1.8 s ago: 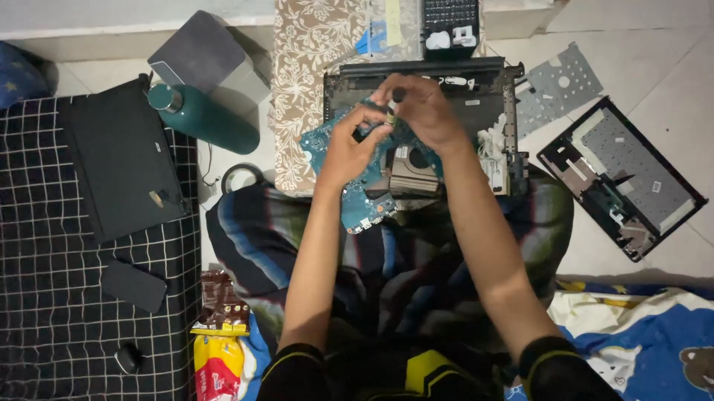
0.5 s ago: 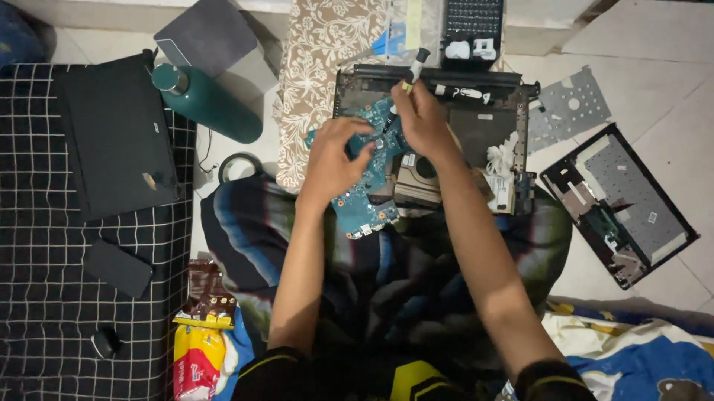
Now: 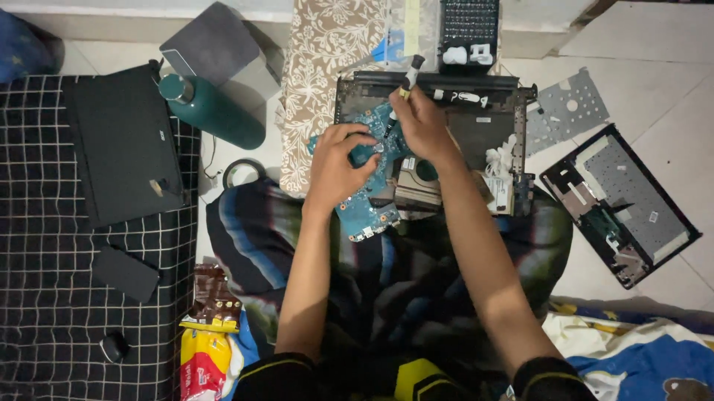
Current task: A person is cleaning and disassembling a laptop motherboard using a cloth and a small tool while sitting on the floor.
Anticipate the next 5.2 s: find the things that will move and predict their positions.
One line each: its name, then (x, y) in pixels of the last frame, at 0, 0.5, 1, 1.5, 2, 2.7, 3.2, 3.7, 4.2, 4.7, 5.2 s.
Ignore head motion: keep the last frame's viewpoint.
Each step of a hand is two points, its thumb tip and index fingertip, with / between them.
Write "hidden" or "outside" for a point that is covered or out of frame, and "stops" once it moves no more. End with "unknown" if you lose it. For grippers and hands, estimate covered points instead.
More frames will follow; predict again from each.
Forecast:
precision screwdriver with yellow label: (403, 95) (402, 97) (402, 97) (405, 96) (403, 98) (400, 100) (409, 96) (454, 144) (472, 178) (499, 199) (463, 187)
left hand: (378, 157)/(375, 146) (377, 158)/(377, 146) (377, 158)/(377, 146) (377, 157)/(377, 145) (377, 156)/(376, 145) (377, 156)/(376, 146) (377, 157)/(377, 145) (400, 182)/(397, 164) (414, 204)/(413, 202) (411, 190)/(417, 190) (377, 137)/(373, 137)
right hand: (395, 96)/(391, 102) (395, 99)/(393, 107) (395, 100)/(392, 109) (395, 97)/(393, 109) (393, 98)/(393, 110) (389, 101)/(392, 116) (409, 83)/(404, 96) (471, 137)/(453, 136) (488, 179)/(473, 173) (516, 194)/(499, 193) (461, 187)/(457, 177)

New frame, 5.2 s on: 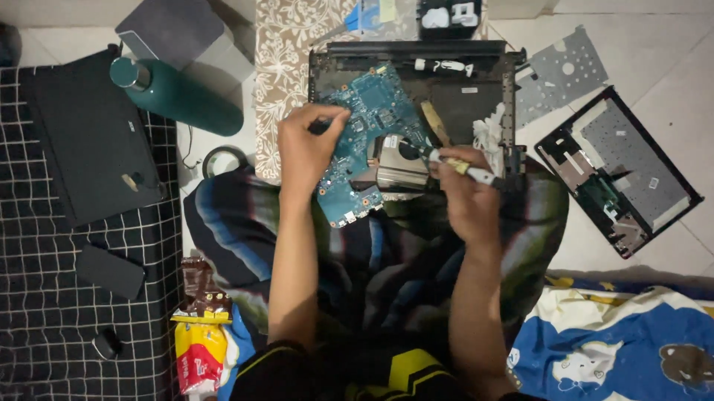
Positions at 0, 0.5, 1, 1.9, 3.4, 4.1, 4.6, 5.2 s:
precision screwdriver with yellow label: (448, 163) (407, 149) (398, 153) (395, 154) (523, 167) (564, 179) (411, 131) (400, 144)
crumpled white tissue: (490, 130) (490, 130) (490, 130) (490, 130) (483, 132) (404, 133) (340, 98) (339, 97)
blue laptop motherboard: (357, 143) (349, 120) (351, 101) (348, 101) (342, 123) (342, 123) (341, 138) (345, 135)
left hand: (353, 113)/(349, 114) (358, 100)/(353, 98) (355, 94)/(355, 95) (355, 98)/(358, 96) (458, 145)/(469, 129) (378, 136)/(396, 125) (337, 107)/(331, 96) (334, 107)/(336, 91)
right hand: (446, 163)/(442, 153) (401, 145)/(400, 134) (390, 154)/(392, 141) (387, 153)/(389, 146) (521, 158)/(514, 161) (559, 169)/(554, 168) (397, 126)/(403, 126) (385, 141)/(384, 134)

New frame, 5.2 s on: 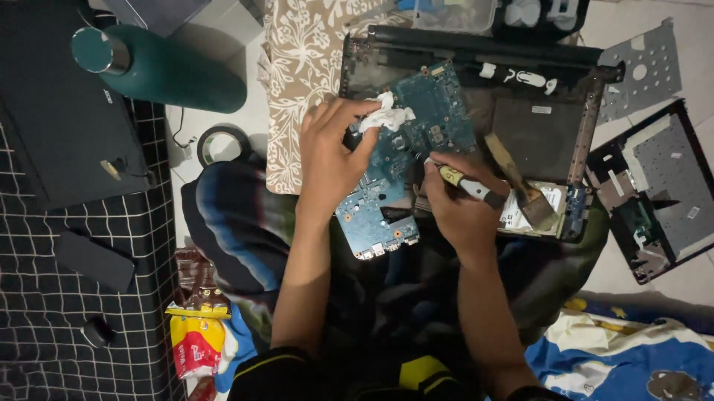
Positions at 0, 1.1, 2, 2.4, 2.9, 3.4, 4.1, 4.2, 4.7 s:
precision screwdriver with yellow label: (448, 174) (501, 223) (499, 239) (508, 214) (513, 205) (463, 189) (445, 185) stops
crumpled white tissue: (386, 115) (424, 194) (432, 239) (449, 257) (375, 203) (399, 118) stops
blue laptop motherboard: (385, 159) (388, 144) (388, 144) (388, 144) (388, 144) (387, 156) stops
left hand: (375, 122)/(382, 105) (402, 192)/(425, 188) (402, 232)/(429, 240) (420, 251)/(451, 248) (360, 210)/(370, 201) (381, 131)/(394, 110) (380, 127)/(389, 112) stops
right hand: (430, 166)/(430, 158) (474, 210)/(477, 205) (465, 231)/(465, 228) (502, 209)/(479, 205) (515, 203)/(498, 192) (445, 175)/(444, 165) (431, 174)/(434, 163) (429, 174)/(434, 161) (423, 178)/(428, 166)

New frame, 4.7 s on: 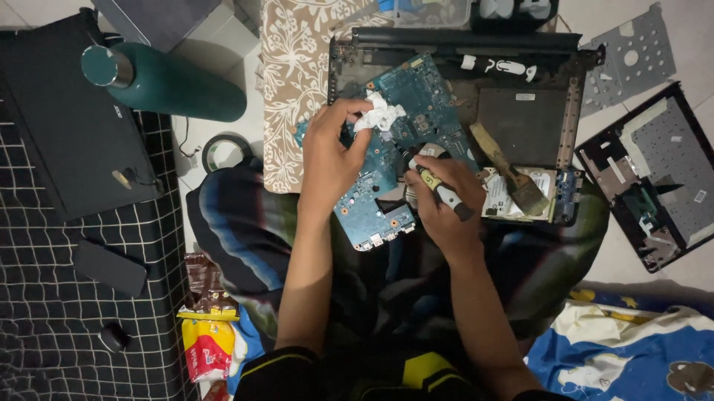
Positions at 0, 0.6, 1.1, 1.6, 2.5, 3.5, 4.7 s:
crumpled white tissue: (379, 114) (379, 114) (379, 114) (380, 114) (379, 114) (387, 129) (374, 115)
left hand: (366, 125)/(370, 110) (366, 125)/(370, 110) (366, 125)/(372, 108) (366, 124)/(370, 110) (367, 125)/(371, 110) (375, 134)/(394, 117) (362, 124)/(362, 114)

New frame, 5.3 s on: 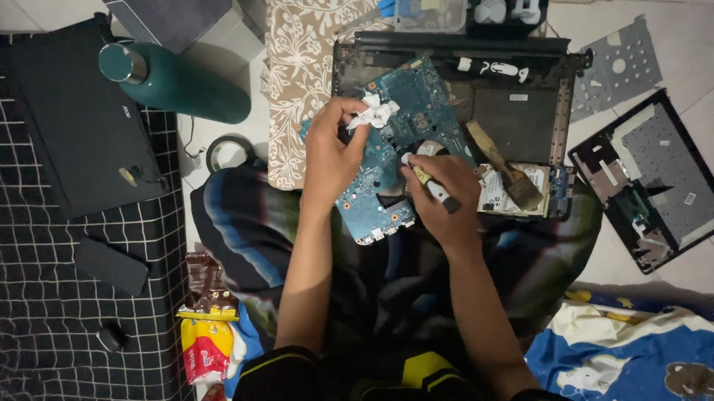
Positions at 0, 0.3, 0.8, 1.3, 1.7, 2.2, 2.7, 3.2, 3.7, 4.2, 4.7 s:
precision screwdriver with yellow label: (421, 174) (414, 174) (415, 175) (415, 176) (418, 177) (408, 181) (398, 180) (406, 186) (405, 179) (445, 178) (438, 164)
crumpled white tissue: (375, 113) (375, 112) (375, 113) (376, 112) (376, 113) (377, 112) (375, 112) (375, 112) (374, 111) (385, 129) (370, 143)
left hand: (363, 121)/(365, 111) (365, 123)/(365, 111) (364, 122)/(366, 112) (366, 120)/(368, 112) (366, 123)/(366, 111) (367, 121)/(367, 113) (364, 123)/(365, 113) (364, 122)/(364, 113) (364, 121)/(364, 112) (378, 141)/(389, 126) (351, 142)/(374, 138)
right hand: (403, 168)/(408, 156) (398, 167)/(400, 158) (394, 170)/(399, 160) (396, 170)/(401, 160) (398, 170)/(403, 160) (392, 175)/(395, 166) (384, 173)/(385, 167) (391, 179)/(392, 171) (390, 172)/(391, 164) (437, 163)/(436, 160) (428, 152)/(428, 141)

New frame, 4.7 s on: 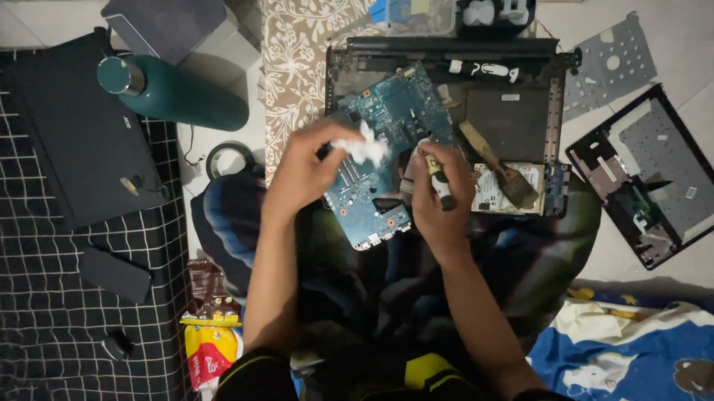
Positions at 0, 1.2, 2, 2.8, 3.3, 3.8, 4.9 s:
precision screwdriver with yellow label: (432, 166) (456, 178) (450, 113) (420, 75) (417, 80) (418, 79) (445, 69)
crumpled white tissue: (364, 147) (389, 140) (364, 113) (360, 115) (358, 118) (358, 118) (366, 114)
left hand: (345, 147)/(368, 143) (379, 142)/(390, 129) (377, 121)/(371, 96) (363, 117)/(356, 123) (363, 119)/(354, 124) (363, 119)/(354, 124) (367, 116)/(368, 107)
right hand: (422, 154)/(422, 144) (441, 169)/(439, 164) (433, 121)/(426, 121) (404, 89)/(399, 69) (403, 89)/(398, 84) (403, 88)/(402, 87) (431, 70)/(421, 73)

